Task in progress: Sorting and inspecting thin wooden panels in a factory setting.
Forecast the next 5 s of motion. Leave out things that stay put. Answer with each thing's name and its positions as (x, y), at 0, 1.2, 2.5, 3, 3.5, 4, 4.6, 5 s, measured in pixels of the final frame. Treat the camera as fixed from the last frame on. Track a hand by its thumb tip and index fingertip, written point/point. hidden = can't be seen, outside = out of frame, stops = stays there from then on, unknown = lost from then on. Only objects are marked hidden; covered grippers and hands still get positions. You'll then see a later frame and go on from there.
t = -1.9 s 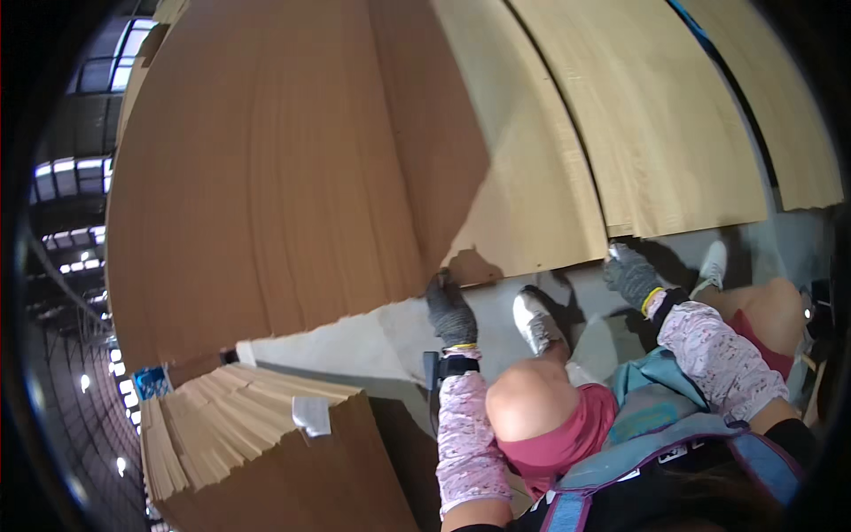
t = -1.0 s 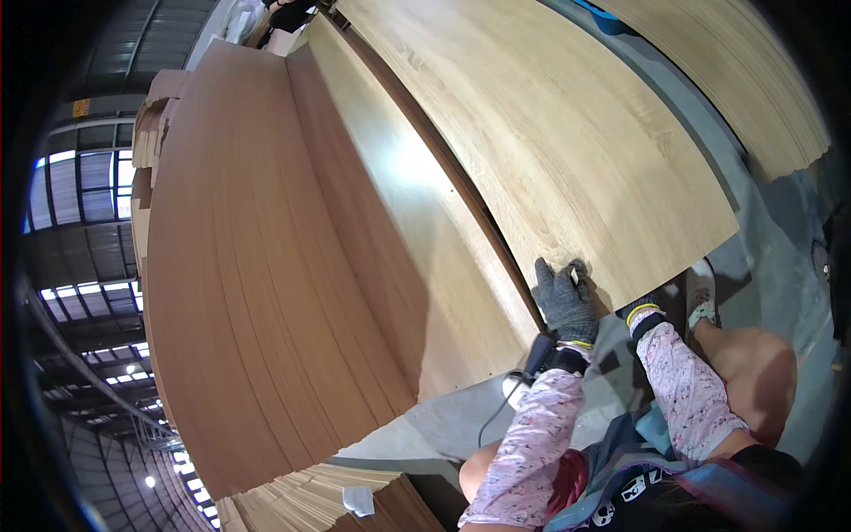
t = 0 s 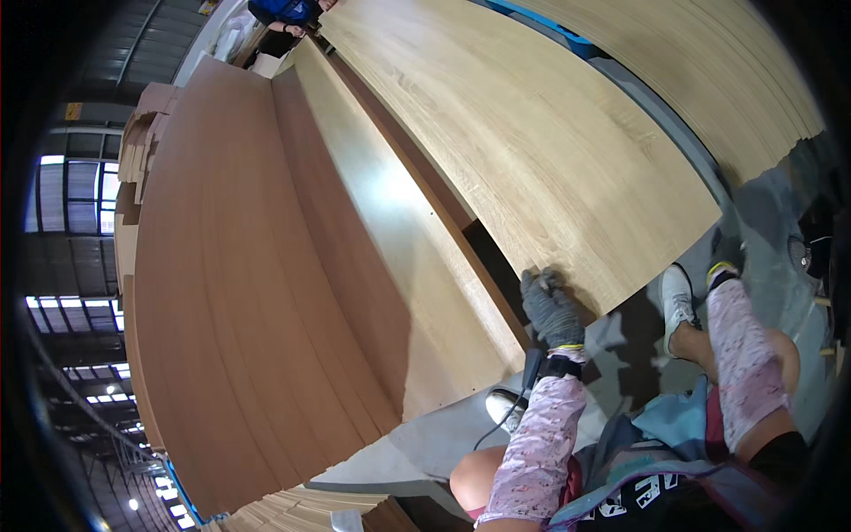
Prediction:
light oak wooden panel: (532, 146) (528, 165) (544, 176) stops
light oak wooden panel: (386, 219) (386, 219) (386, 219) (374, 319) (373, 317) (377, 319) (365, 285) (355, 261)
left hand: (566, 278)/(557, 269) (539, 298)/(527, 287) (454, 447)/(459, 443) (427, 439)/(421, 428) (404, 412)/(395, 407) (404, 417)/(403, 407) (412, 411)/(402, 400) (400, 404)/(405, 399)
right hand: (730, 241)/(737, 239) (694, 191)/(690, 183) (526, 364)/(531, 339) (533, 358)/(530, 332) (544, 346)/(544, 322) (557, 327)/(569, 324) (551, 322)/(561, 318) (545, 330)/(557, 324)

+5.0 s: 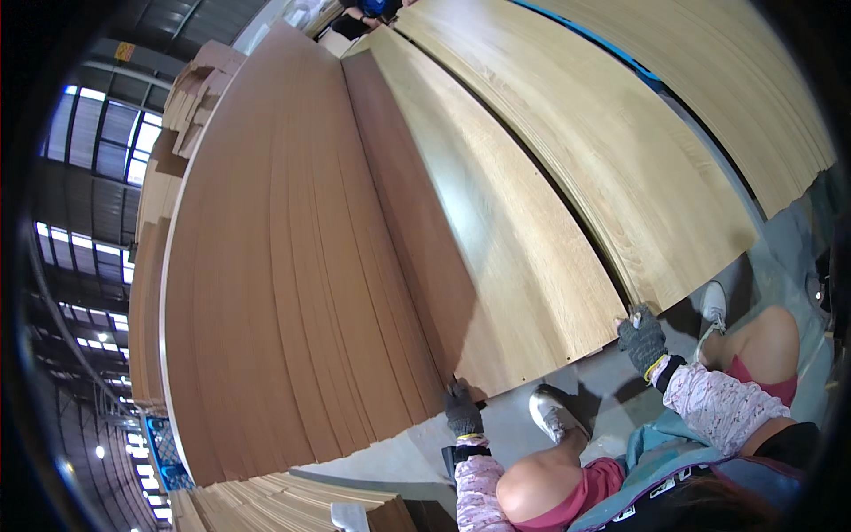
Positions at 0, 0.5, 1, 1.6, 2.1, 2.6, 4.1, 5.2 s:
light oak wooden panel: (472, 213) (458, 208) (463, 196) (439, 205) (459, 182) (466, 188) (436, 174) (584, 120)
left hand: (457, 382)/(460, 379) (462, 382)/(462, 383) (463, 379)/(464, 379) (462, 377)/(460, 374) (463, 377)/(460, 376) (464, 376)/(465, 375) (445, 404)/(422, 405) (751, 272)/(751, 213)
right hand: (618, 321)/(628, 318) (611, 324)/(620, 319) (614, 340)/(622, 331) (684, 283)/(684, 274) (635, 343)/(626, 319) (634, 348)/(627, 323) (587, 321)/(592, 303) (726, 271)/(732, 202)

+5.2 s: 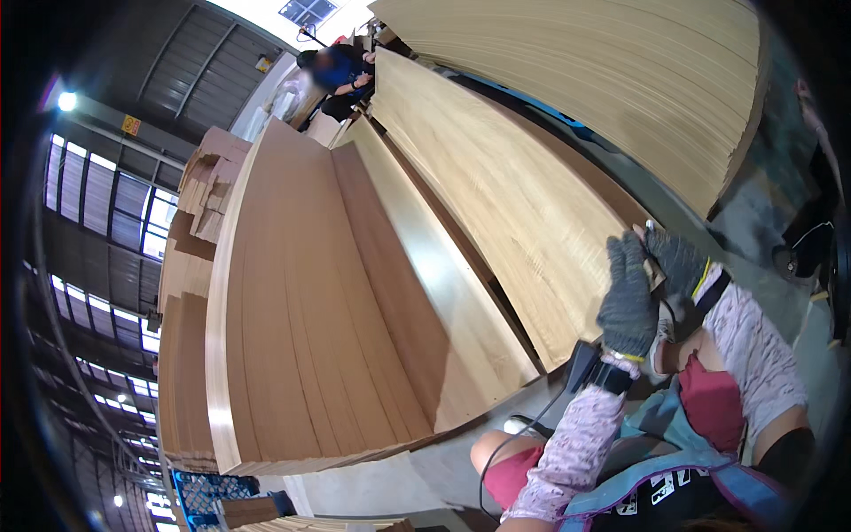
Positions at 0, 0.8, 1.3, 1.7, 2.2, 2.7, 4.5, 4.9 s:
light oak wooden panel: (499, 199) (533, 221) stops
left hand: (648, 282)/(626, 236) (580, 378)/(574, 375) (578, 356)/(547, 340) (577, 343)/(543, 328) (579, 364)/(562, 361) (550, 351)/(547, 344) (544, 333)/(554, 334) (548, 324)/(553, 324)
right hand: (641, 285)/(634, 227) (707, 259)/(703, 257) (696, 261)/(693, 248) (682, 249)/(683, 232) (710, 246)/(703, 231) (601, 327)/(589, 308) (599, 427)/(590, 410) (594, 428)/(585, 411)

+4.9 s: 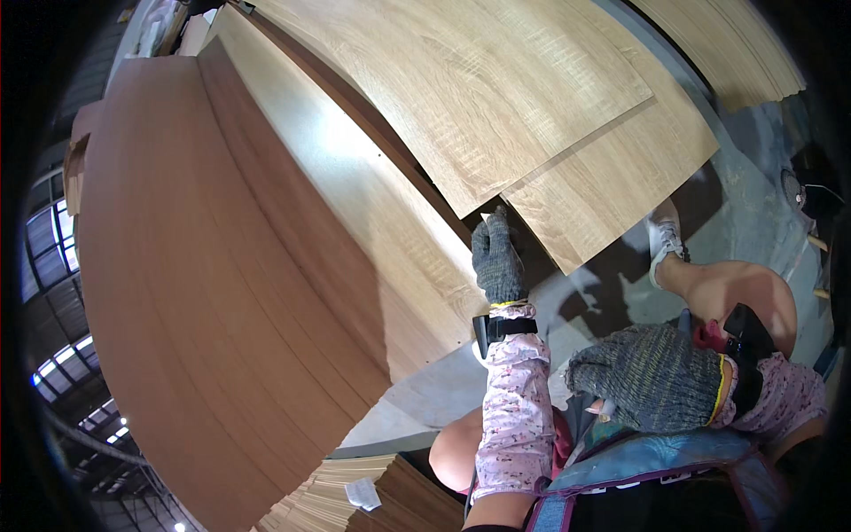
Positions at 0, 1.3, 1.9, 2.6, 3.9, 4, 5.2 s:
left hand: (498, 217)/(506, 213) (488, 209)/(506, 217) (499, 202)/(510, 211) (507, 205)/(516, 216) (526, 219)/(521, 210) (526, 220)/(522, 212) (569, 307)/(562, 278)
right hand: (595, 414)/(579, 380) (593, 417)/(580, 385) (592, 425)/(575, 392) (592, 429)/(569, 401) (565, 384)/(557, 357) (566, 383)/(559, 355) (588, 374)/(580, 351)

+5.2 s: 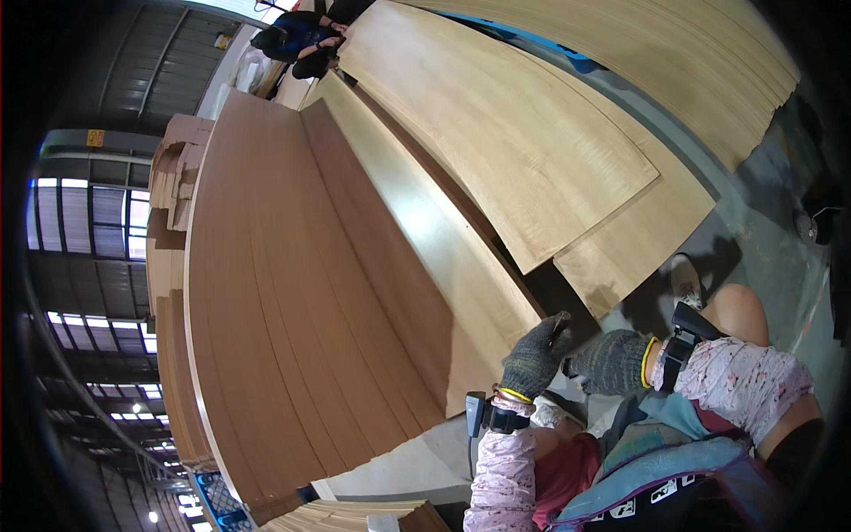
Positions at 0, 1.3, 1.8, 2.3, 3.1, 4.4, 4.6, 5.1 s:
left hand: (570, 334)/(566, 315) (469, 272)/(472, 268) (465, 223)/(458, 231) (468, 219)/(458, 230) (460, 229)/(457, 226) (463, 219)/(455, 227) stops
right hand: (585, 387)/(580, 372) (593, 386)/(578, 373) (611, 357)/(597, 342) (609, 359)/(597, 339) (599, 366)/(590, 348) (599, 361)/(595, 345) stops

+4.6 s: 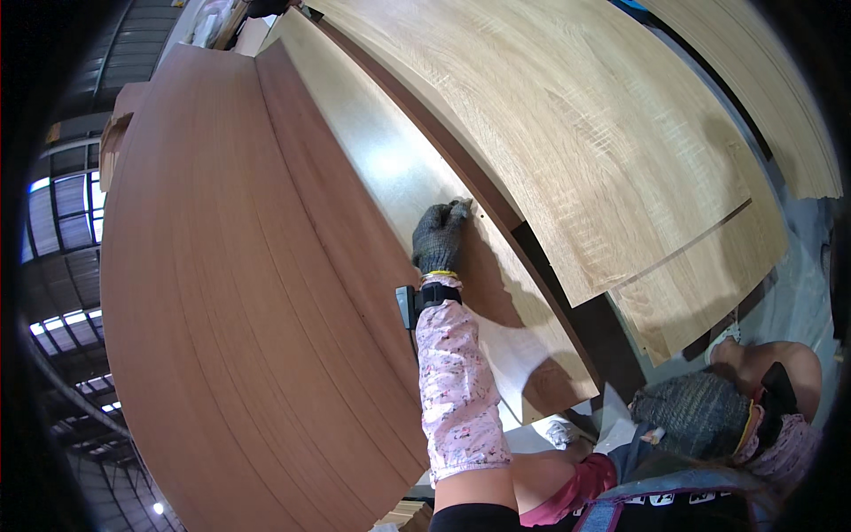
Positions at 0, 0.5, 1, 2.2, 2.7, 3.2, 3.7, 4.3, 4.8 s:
left hand: (464, 204)/(449, 210) (468, 206)/(456, 213) (463, 224)/(459, 208) (476, 206)/(464, 223) (463, 214)/(449, 205) (466, 216)/(459, 210) (465, 213)/(459, 205) (462, 213)/(455, 206) (468, 217)/(462, 202)

